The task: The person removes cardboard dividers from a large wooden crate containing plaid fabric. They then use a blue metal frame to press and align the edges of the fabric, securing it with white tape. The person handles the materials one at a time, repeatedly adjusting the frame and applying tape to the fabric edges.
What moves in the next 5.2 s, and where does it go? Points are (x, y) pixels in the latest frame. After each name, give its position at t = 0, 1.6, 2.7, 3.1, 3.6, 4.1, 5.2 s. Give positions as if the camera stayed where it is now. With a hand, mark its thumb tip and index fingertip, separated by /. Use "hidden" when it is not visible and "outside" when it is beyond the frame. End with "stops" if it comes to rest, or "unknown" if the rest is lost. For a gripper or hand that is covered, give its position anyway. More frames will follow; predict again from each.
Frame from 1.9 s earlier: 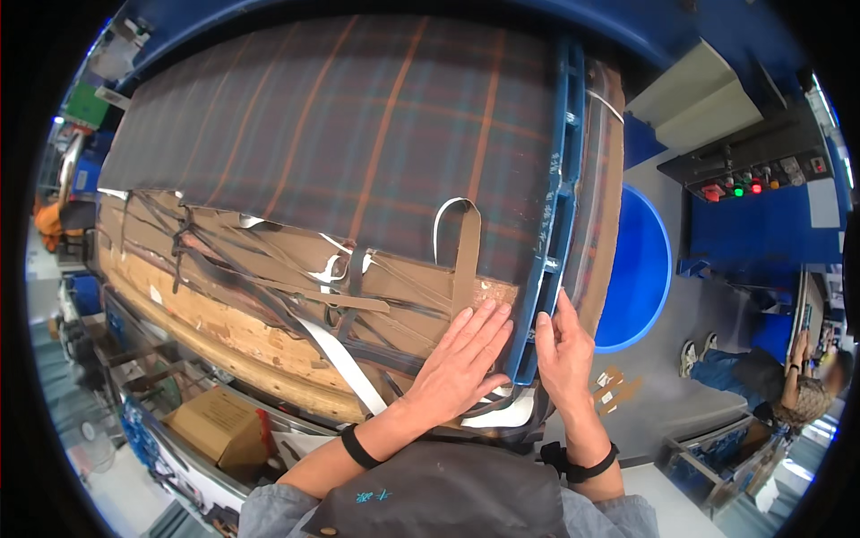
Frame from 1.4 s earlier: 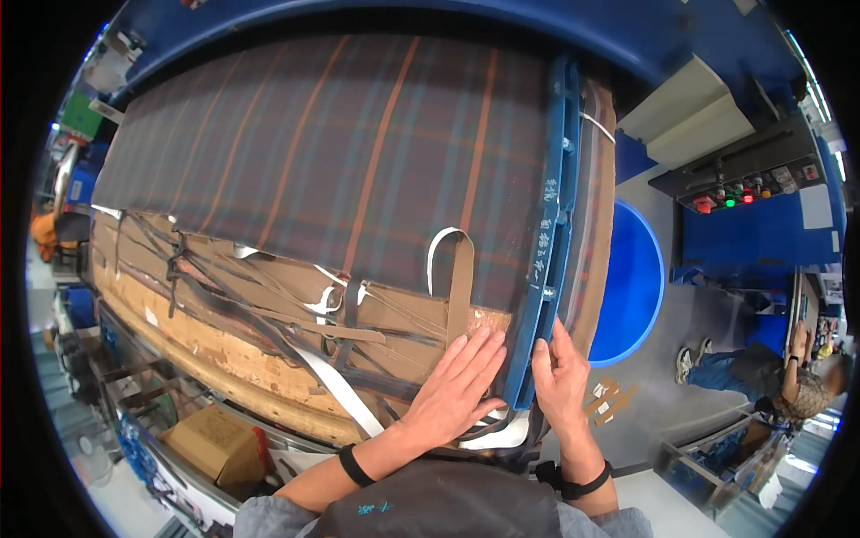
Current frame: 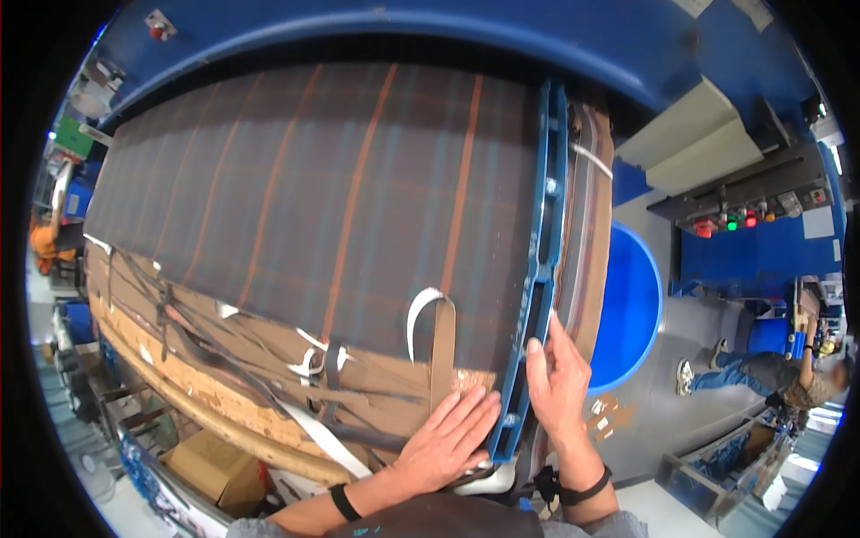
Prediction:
long blue metal cutting frame: (542, 273) (533, 249) (521, 243) (524, 242) (541, 247) (544, 250) (543, 266)
left hand: (485, 454)/(495, 404) (467, 449)/(464, 439) (466, 449)/(488, 437) (470, 446)/(481, 438) (460, 453)/(473, 437) (469, 452)/(478, 436) (488, 452)/(496, 403)
right hand: (533, 342)/(552, 305) (522, 430)/(526, 424) (493, 443)/(501, 448) (494, 442)/(499, 445) (503, 441)/(507, 448) (507, 447)/(514, 449) (515, 410)/(537, 376)

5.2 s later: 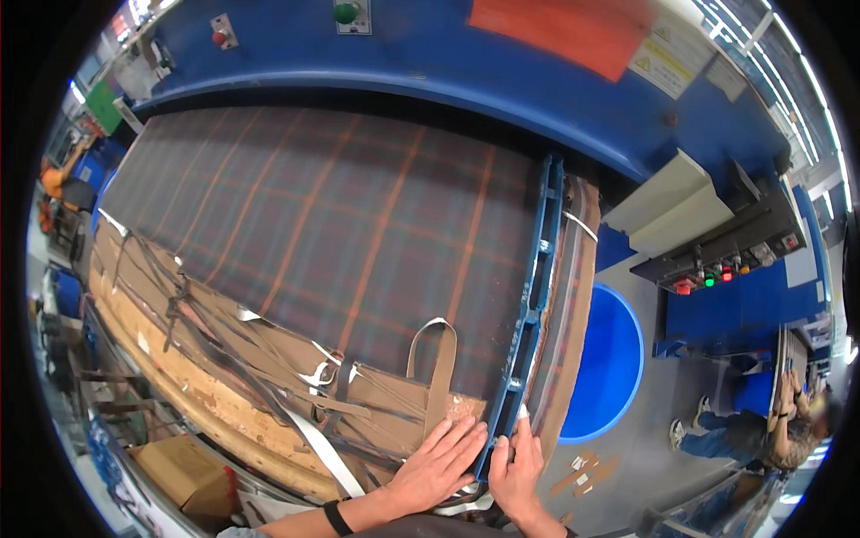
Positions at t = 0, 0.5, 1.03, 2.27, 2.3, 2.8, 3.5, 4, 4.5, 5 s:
long blue metal cutting frame: (532, 317) (526, 326) (503, 315) (520, 295) (520, 295) (520, 295) (520, 295) (520, 295) (513, 287) (515, 286)
wooden sliding cutting board: (222, 397) (222, 397) (222, 397) (228, 413) (230, 411) (226, 398) (239, 404) (237, 404) (230, 407) (230, 407)
left hand: (472, 480)/(483, 433) (467, 483)/(478, 440) (447, 477)/(465, 433) (360, 466)/(362, 450) (336, 461)/(335, 446) (301, 448)/(307, 441) (328, 449)/(321, 456) (323, 449)/(315, 459) (462, 469)/(482, 431) (467, 461)/(481, 420)
right hand: (500, 443)/(522, 412) (494, 451)/(517, 418) (482, 442)/(511, 409) (525, 453)/(537, 436) (525, 453)/(538, 436) (524, 446)/(535, 434) (541, 437)/(547, 428) (537, 444)/(542, 436) (518, 398)/(530, 370) (504, 387)/(526, 356)

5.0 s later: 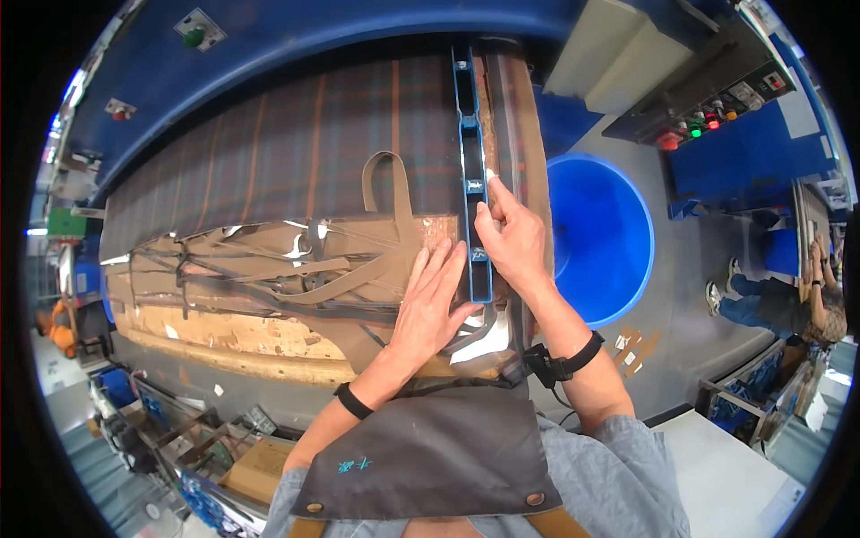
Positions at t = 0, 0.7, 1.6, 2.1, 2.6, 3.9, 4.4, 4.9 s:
long blue metal cutting frame: (469, 128) (455, 147) (499, 152) (509, 134) (506, 161) (501, 149) stops
wooden sliding cutting board: (249, 336) (249, 336) (249, 336) (231, 329) (227, 322) (199, 354) (219, 428) (220, 483)
left hand: (474, 306)/(465, 247) (470, 321)/(455, 253) (458, 332)/(449, 282) (332, 353)/(325, 346) (333, 362)/(328, 353) (330, 344)/(329, 340) (312, 340)/(309, 343) (323, 342)/(314, 335)
right hand: (479, 209)/(491, 175) (477, 222)/(489, 185) (497, 230)/(506, 187) (501, 215)/(510, 175) (502, 232)/(508, 192) (557, 246)/(561, 228) (501, 327)/(498, 305) (255, 410)/(255, 383)

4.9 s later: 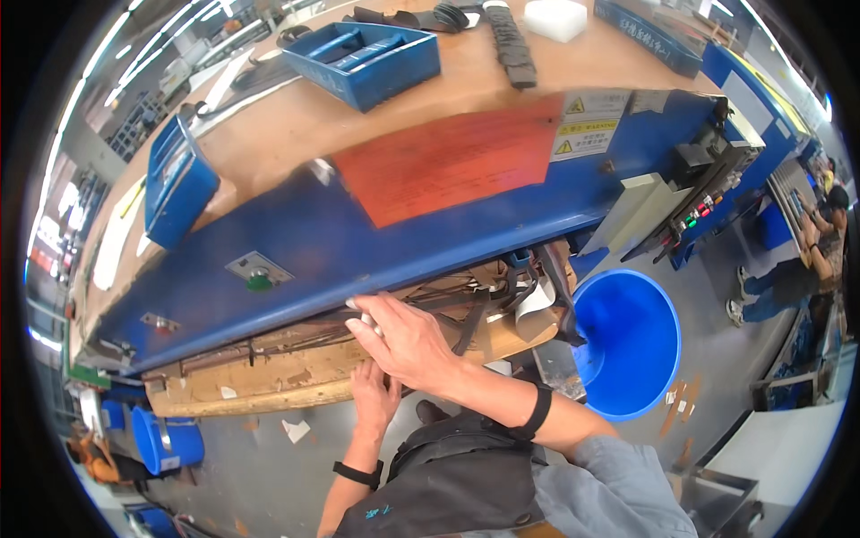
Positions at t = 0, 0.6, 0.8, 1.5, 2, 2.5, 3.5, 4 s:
long blue metal cutting frame: (519, 261) (519, 261) (519, 261) (519, 261) (519, 261) (519, 261) (505, 275) (525, 262)
wooden sliding cutting board: (296, 374) (189, 328) (189, 328) (163, 369) (190, 397) (262, 416) (337, 490) (337, 490)
left hand: (395, 373)/(388, 365) (258, 391)/(256, 385) (136, 376)/(132, 375) (332, 385)/(327, 387) (342, 380)/(339, 382) (349, 396)/(347, 401) (524, 373)/(516, 337) (529, 369)/(522, 338)
right hand: (354, 326)/(360, 303) (284, 308)/(304, 300) (282, 309)/(305, 309) (307, 301)/(313, 305) (383, 351)/(388, 351) (395, 393)/(399, 386) (535, 370)/(552, 338) (536, 366)/(555, 335)

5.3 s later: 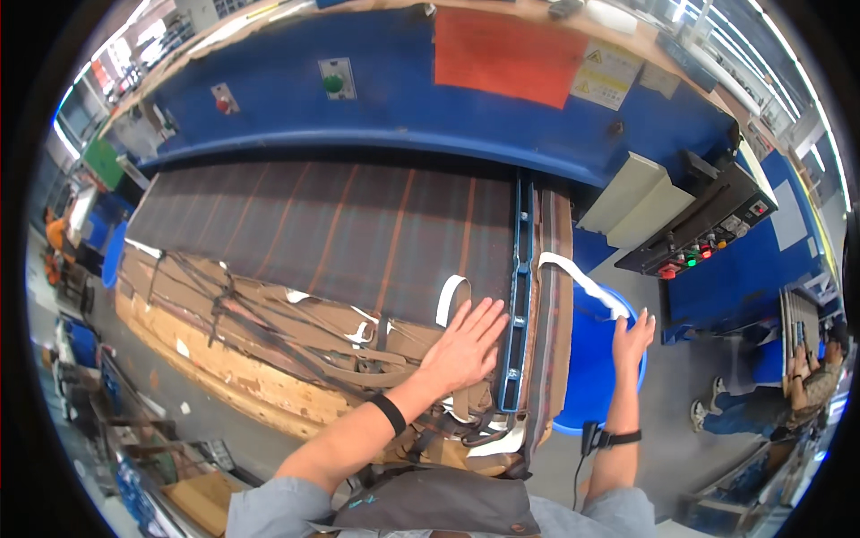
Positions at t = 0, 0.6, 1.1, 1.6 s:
white tape strip: (580, 277) (550, 269) stops
right hand: (617, 314)/(635, 304) (498, 347)/(521, 312) (539, 341)/(550, 306) (538, 354)/(548, 317)

